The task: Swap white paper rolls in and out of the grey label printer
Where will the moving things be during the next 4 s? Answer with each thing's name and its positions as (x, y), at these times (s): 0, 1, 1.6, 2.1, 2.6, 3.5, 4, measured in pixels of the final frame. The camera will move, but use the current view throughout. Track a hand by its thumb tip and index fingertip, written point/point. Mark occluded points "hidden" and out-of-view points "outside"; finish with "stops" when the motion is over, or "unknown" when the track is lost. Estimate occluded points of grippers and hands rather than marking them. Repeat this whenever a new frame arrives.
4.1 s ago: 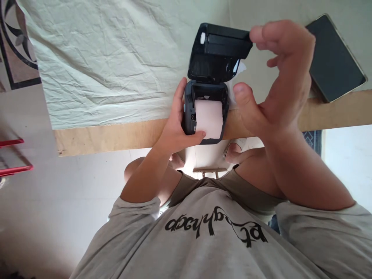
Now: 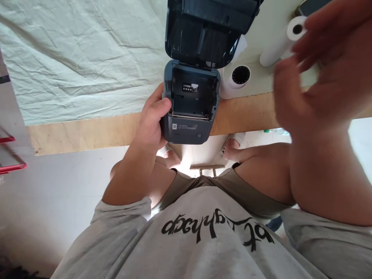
grey label printer: (191, 101) (189, 102) (190, 104) (190, 104) (186, 108) stops
thin white paper roll with wide black core: (234, 82) (241, 79) (247, 81) (241, 83) (222, 94) (189, 112) hidden
left hand: (170, 90)/(185, 88) (167, 90)/(179, 76) (168, 93)/(179, 78) (169, 96)/(178, 78) (173, 104)/(178, 80) (185, 123)/(180, 81) (186, 130)/(173, 75)

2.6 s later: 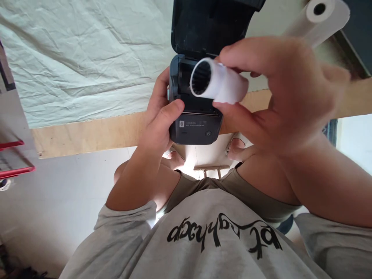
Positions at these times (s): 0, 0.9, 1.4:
thin white paper roll with wide black core: (234, 86) (197, 107) hidden
left hand: (181, 97)/(185, 71) (193, 119)/(187, 72) (195, 126)/(179, 66)

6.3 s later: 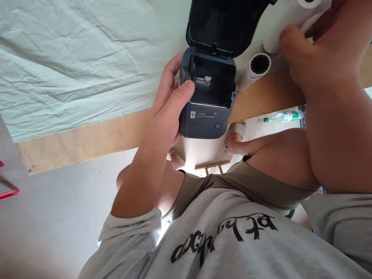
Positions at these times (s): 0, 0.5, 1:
thick white paper roll with narrow core: (291, 22) (263, 45) (229, 73)
left hand: (191, 76)/(195, 54) (189, 78)/(192, 53) (198, 90)/(195, 54)

